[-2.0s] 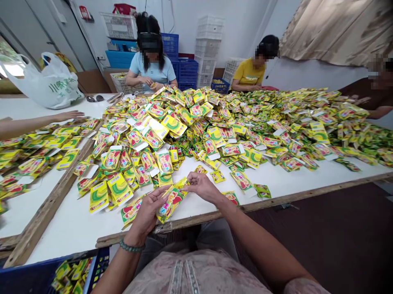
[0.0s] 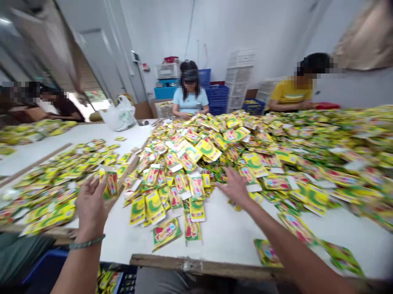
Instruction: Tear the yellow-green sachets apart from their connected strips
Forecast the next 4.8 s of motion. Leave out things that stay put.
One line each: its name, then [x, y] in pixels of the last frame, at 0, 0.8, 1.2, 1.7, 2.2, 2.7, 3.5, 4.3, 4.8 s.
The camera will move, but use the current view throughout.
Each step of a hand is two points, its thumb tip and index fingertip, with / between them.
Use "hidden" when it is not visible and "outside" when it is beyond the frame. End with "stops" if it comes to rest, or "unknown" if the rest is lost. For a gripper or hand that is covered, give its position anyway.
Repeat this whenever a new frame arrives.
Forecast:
bunch of yellow-green sachets: hidden [229, 215] [231, 225] [231, 234] [245, 231] [240, 230] [237, 235] [236, 237] [216, 242]
left hand: [115, 181]/[102, 177] [228, 214]/[225, 207] [229, 223]/[225, 216] [225, 228]/[226, 224] [241, 226]/[237, 216] [230, 225]/[236, 220] [232, 238]/[228, 227] [231, 233]/[224, 227] [214, 238]/[211, 229]
right hand: [216, 184]/[222, 170] [229, 209]/[225, 202] [235, 226]/[240, 225] [232, 235]/[230, 228] [256, 240]/[254, 242] [248, 230]/[246, 229] [244, 238]/[243, 240] [238, 233]/[234, 231] [215, 236]/[212, 235]

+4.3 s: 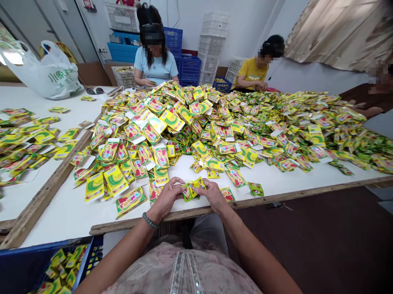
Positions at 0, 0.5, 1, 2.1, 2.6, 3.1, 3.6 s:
bunch of yellow-green sachets: [192, 189] [176, 196] [182, 187] [189, 169] [177, 177] [182, 183] [182, 181]
yellow-green watermelon carton: [160, 156] [160, 156] [145, 155] [168, 187] [165, 195] [167, 203] [165, 201]
left hand: [188, 187]/[183, 184] [173, 193]/[172, 187] [168, 157]/[157, 152] [168, 184]/[169, 180] [170, 190]/[171, 183] [172, 193]/[174, 189] [170, 193]/[171, 186]
right hand: [194, 187]/[192, 186] [175, 192]/[174, 192] [183, 185]/[183, 182] [186, 174]/[183, 171] [174, 179]/[177, 178] [180, 187]/[181, 181] [183, 188]/[186, 191]

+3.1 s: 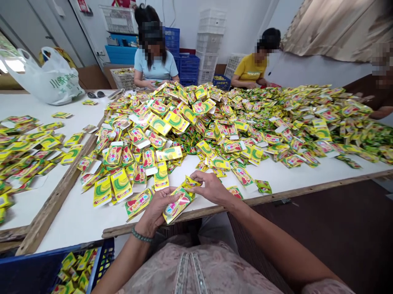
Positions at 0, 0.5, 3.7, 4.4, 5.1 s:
yellow-green watermelon carton: hidden hidden [165, 198] [174, 193] [179, 191]
small green-yellow sachet: hidden hidden hidden [204, 183] [195, 181]
left hand: [182, 195]/[182, 190] [180, 195]/[179, 187] [166, 196]/[154, 198] [175, 194]/[169, 184] [181, 189]/[179, 188]
right hand: [190, 188]/[189, 182] [193, 189]/[196, 192] [253, 238]/[242, 229] [203, 181]/[204, 179] [194, 178]/[194, 177]

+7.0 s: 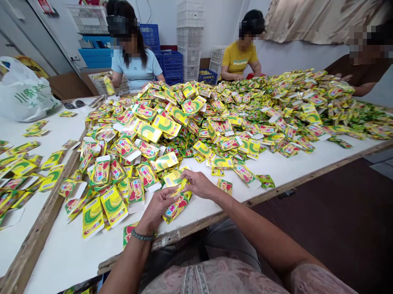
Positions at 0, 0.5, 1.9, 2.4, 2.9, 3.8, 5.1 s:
yellow-green watermelon carton: [176, 205] [174, 201] outside hidden hidden hidden hidden
yellow-green watermelon carton: [174, 177] [174, 177] [175, 182] [176, 188] [176, 194] [175, 195] [176, 200]
left hand: [180, 197]/[181, 188] [175, 192]/[176, 184] [114, 194]/[96, 179] unknown
right hand: [185, 189]/[182, 179] [184, 185]/[183, 173] [186, 187]/[176, 175] [191, 161]/[186, 155] [189, 171]/[191, 170] [199, 163]/[196, 165] [182, 186]/[183, 186]

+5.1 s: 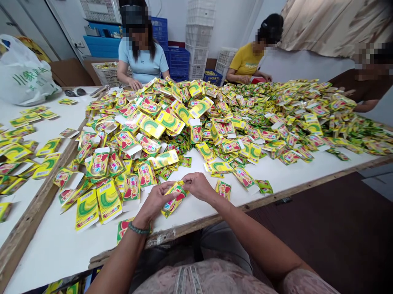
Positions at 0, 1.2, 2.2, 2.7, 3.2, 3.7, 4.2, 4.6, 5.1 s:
yellow-green watermelon carton: [174, 198] [181, 187] [177, 196] [176, 197] [174, 192] [174, 193] [175, 201] [174, 198] [168, 205]
small yellow sachet: hidden [199, 176] [189, 174] [181, 179] hidden hidden hidden hidden hidden
small green-yellow sachet: hidden hidden hidden hidden [186, 163] [189, 166] [185, 186] [181, 183] hidden
left hand: [179, 194]/[180, 182] [181, 185]/[180, 180] [179, 189]/[178, 184] [180, 189]/[177, 183] [176, 186]/[172, 180] [176, 186]/[173, 181] [179, 189]/[181, 182] [177, 188]/[177, 181] [173, 192]/[172, 182]
right hand: [182, 186]/[182, 185] [190, 184]/[187, 188] [190, 173]/[195, 175] [182, 178]/[186, 180] [191, 169]/[185, 165] [194, 167]/[190, 157] [192, 180]/[181, 179] [186, 180]/[181, 173] [174, 187]/[169, 174]

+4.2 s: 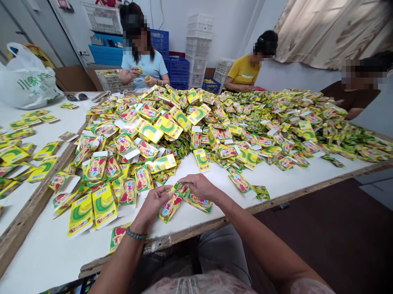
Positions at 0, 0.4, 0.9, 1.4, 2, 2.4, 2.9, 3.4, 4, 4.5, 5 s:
yellow-green watermelon carton: [171, 205] [170, 202] [164, 208] hidden hidden hidden hidden hidden hidden hidden hidden
strip of yellow sachets: hidden hidden hidden hidden [194, 174] [192, 177] [181, 189] [191, 187] [209, 186] [202, 193] [208, 178]
yellow-green watermelon carton: [200, 203] [200, 203] [200, 203] [200, 203] [200, 203] [200, 203] [200, 203] [200, 203] [200, 203] [190, 202] [181, 204]
left hand: [176, 193]/[178, 186] [174, 191]/[174, 185] [169, 196]/[169, 185] [113, 196]/[111, 192] [175, 182]/[176, 182] [170, 187]/[174, 180] [176, 190]/[175, 182] [188, 190]/[183, 179] [194, 191]/[188, 180] [191, 193]/[182, 193] [188, 200]/[181, 194]
right hand: [189, 184]/[178, 183] [183, 184]/[179, 177] [171, 190]/[167, 177] [171, 174]/[165, 161] [202, 170]/[203, 172] [197, 174]/[196, 169] [188, 184]/[186, 177] [195, 185]/[194, 176] [207, 186]/[207, 183] [198, 195]/[197, 190] [210, 180]/[209, 174]

